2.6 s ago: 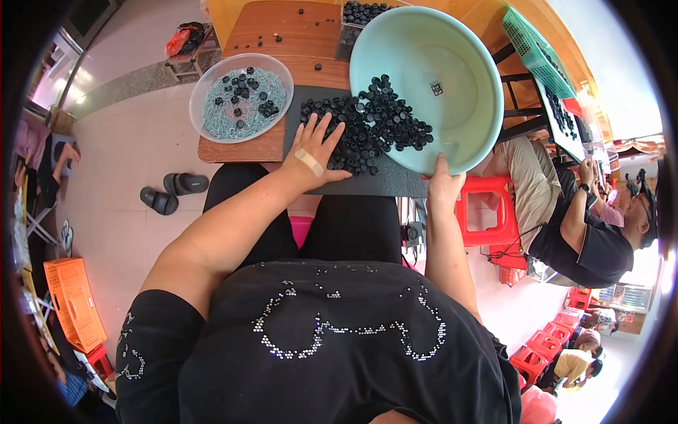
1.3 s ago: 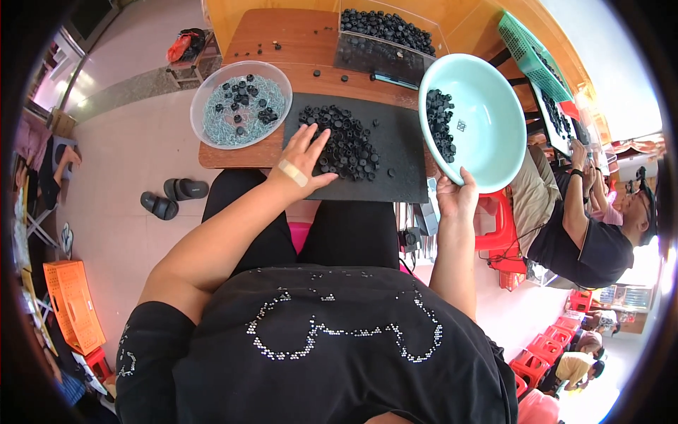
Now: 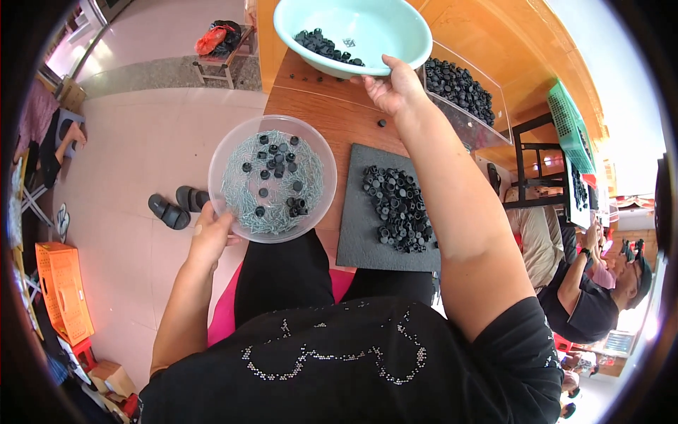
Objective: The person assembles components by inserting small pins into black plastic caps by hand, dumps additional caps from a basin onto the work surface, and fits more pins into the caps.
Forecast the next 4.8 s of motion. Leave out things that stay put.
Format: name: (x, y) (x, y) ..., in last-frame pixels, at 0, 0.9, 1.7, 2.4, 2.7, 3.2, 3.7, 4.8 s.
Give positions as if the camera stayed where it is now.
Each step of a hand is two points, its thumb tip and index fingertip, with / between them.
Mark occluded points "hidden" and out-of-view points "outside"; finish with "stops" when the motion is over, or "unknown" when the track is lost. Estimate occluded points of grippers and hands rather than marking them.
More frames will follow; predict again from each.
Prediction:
mint green plastic basin: (353, 32) (318, 55) stops
clear round bowl of metal pins: (272, 179) (274, 179) (283, 177) (291, 174) stops
small black plastic cap: (381, 123) (381, 123) (429, 187) hidden hidden hidden hidden hidden
left hand: (234, 211)/(233, 201) (238, 211)/(234, 190) (240, 211)/(234, 189) (268, 220)/(268, 193) (298, 199)/(302, 186) (306, 188)/(303, 179) (286, 177)/(293, 169) (374, 263)/(377, 261)
right hand: (389, 53)/(374, 56) (406, 131)/(412, 122) (427, 185)/(431, 181) (422, 222)/(427, 211) (434, 222)/(435, 218) (431, 223)/(430, 219) (465, 212)/(465, 208) (376, 280)/(381, 276)

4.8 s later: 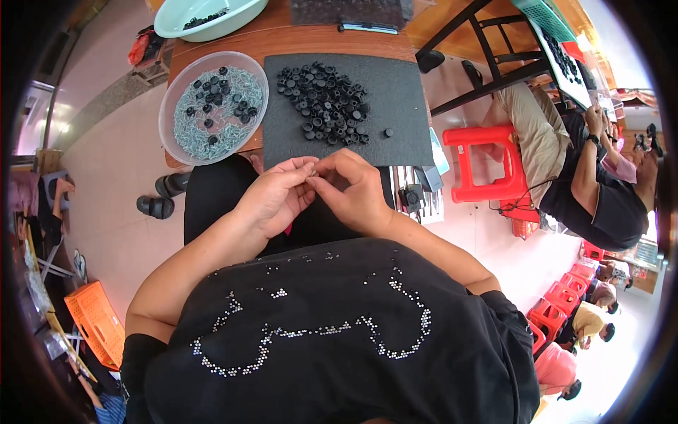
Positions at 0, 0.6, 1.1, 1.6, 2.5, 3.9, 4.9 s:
small metal pin: (312, 174) hidden hidden hidden hidden (334, 153) (343, 140)
left hand: (311, 160)/(318, 158) (334, 136)/(343, 133) (301, 108)/(301, 98) (328, 127)/(334, 116) (332, 138)/(336, 137) (328, 147)/(332, 147) (305, 128)/(303, 112)
right hand: (318, 178)/(322, 171) (347, 150)/(349, 143) (395, 123)/(398, 120) (383, 124)/(383, 121) (348, 142)/(348, 139) (342, 156)/(342, 152) (349, 146)/(352, 138)

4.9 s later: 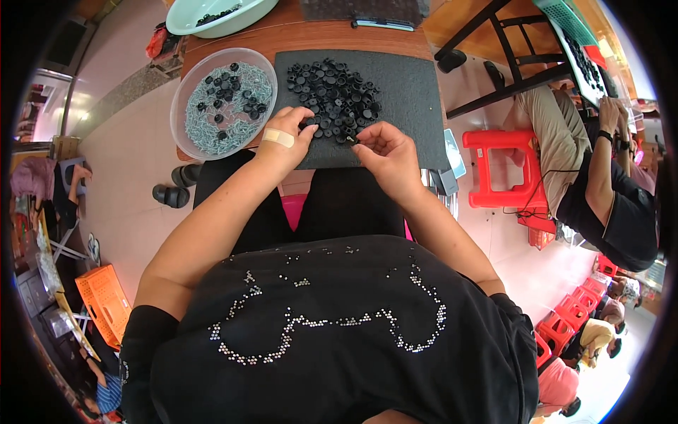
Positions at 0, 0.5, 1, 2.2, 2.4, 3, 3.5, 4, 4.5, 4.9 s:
small black plastic cap: (358, 140) (355, 143) (350, 148) stops
small black plastic cap: (305, 124) (339, 142) (343, 147) (341, 145) (341, 145) (344, 148) stops
left hand: (316, 125)/(314, 108) (345, 151)/(346, 136) (341, 152)/(350, 134) (332, 142)/(343, 133) (332, 140)/(344, 134) (335, 143)/(345, 136) (336, 147)/(347, 138) (341, 154)/(351, 140) (337, 151)/(347, 133) (344, 163)/(349, 137)
right hand: (358, 144)/(361, 137) (358, 149)/(364, 143) (358, 153)/(362, 143) (356, 154)/(357, 143) (358, 153)/(359, 142) (356, 151)/(361, 146) (353, 158)/(361, 151) (351, 158)/(355, 150) (353, 155)/(356, 141) (352, 156)/(352, 146)

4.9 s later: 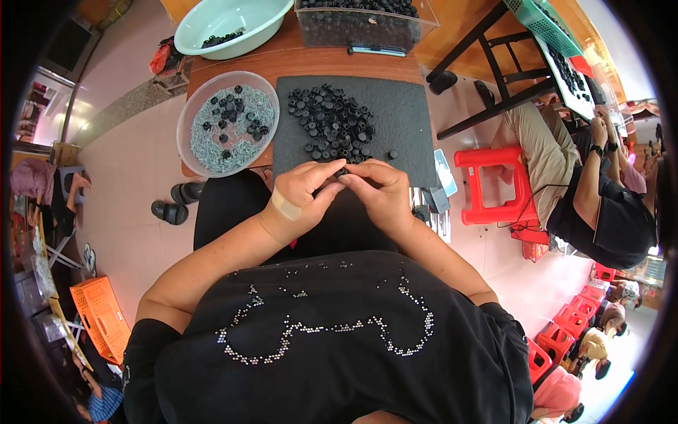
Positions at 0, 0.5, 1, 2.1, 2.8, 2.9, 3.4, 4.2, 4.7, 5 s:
small black plastic cap: (343, 172) (336, 181) (328, 189) (341, 193) (341, 192) (340, 193) (338, 193) (345, 184) hidden hidden
small black plastic cap: (340, 172) (333, 181) (326, 188) (336, 194) (337, 192) (335, 193) (335, 194) (339, 184) hidden hidden
left hand: (342, 183)/(346, 159) (330, 185)/(342, 166) (328, 191)/(338, 169) (335, 200)/(351, 175) (335, 195)/(340, 176) (334, 197)/(341, 178) (333, 201)/(341, 179) (301, 181)/(298, 143) (292, 196)/(298, 176) (304, 171)/(308, 157)
right hand: (349, 176)/(348, 167) (338, 184)/(338, 176) (332, 187)/(338, 185) (340, 197)/(354, 189) (345, 201)/(349, 181) (344, 200)/(347, 183) (340, 197)/(348, 191) (339, 190)/(348, 176) (360, 19)/(366, 19) (371, 122)/(369, 125)

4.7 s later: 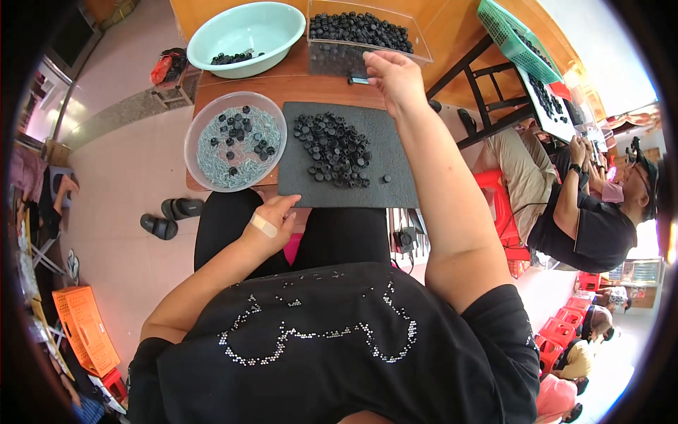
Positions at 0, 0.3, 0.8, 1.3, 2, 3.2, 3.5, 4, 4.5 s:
small metal pin: hidden hidden hidden hidden (371, 165) (334, 183) (361, 169) (363, 169) (344, 179)
left hand: (295, 213)/(301, 194) (307, 190)/(311, 177) (315, 178)/(316, 164) (285, 158)/(280, 152) (262, 153)/(256, 152) (321, 182)/(324, 184) (318, 168)/(316, 162) (330, 176)/(329, 168) (331, 178)/(340, 173)
right hand: (370, 54)/(374, 55) (368, 148)/(367, 150) (347, 158)/(346, 154) (402, 168)/(401, 166) (379, 168)/(377, 165) (343, 185)/(344, 180) (368, 169)/(369, 169) (368, 170)/(369, 170) (355, 179)/(356, 176)

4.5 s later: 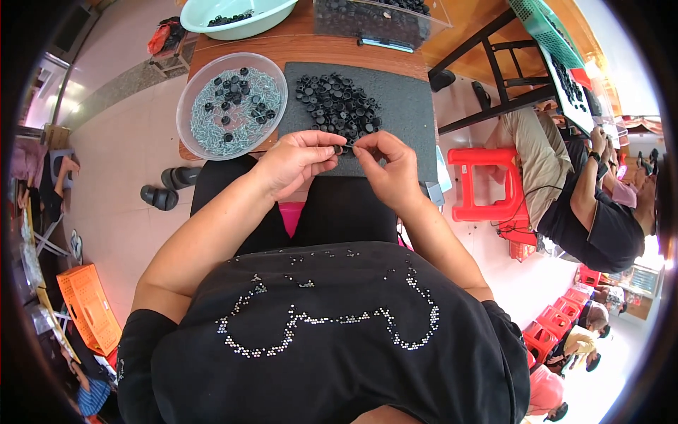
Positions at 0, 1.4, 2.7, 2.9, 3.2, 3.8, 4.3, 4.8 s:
small metal pin: (349, 146) hidden (335, 156) hidden hidden hidden hidden hidden
left hand: (334, 145)/(344, 140) (340, 149)/(346, 148) (328, 153)/(338, 142) (330, 156)/(340, 146) (332, 159)/(342, 145) (337, 163)/(341, 152) (334, 157)/(339, 144) (326, 150)/(336, 144)
right hand: (362, 147)/(362, 144) (356, 156)/(359, 153) (348, 164)/(352, 157) (347, 167)/(352, 159) (346, 168)/(353, 162) (346, 164)/(351, 157) (345, 161)/(347, 152) (349, 159)/(352, 150)

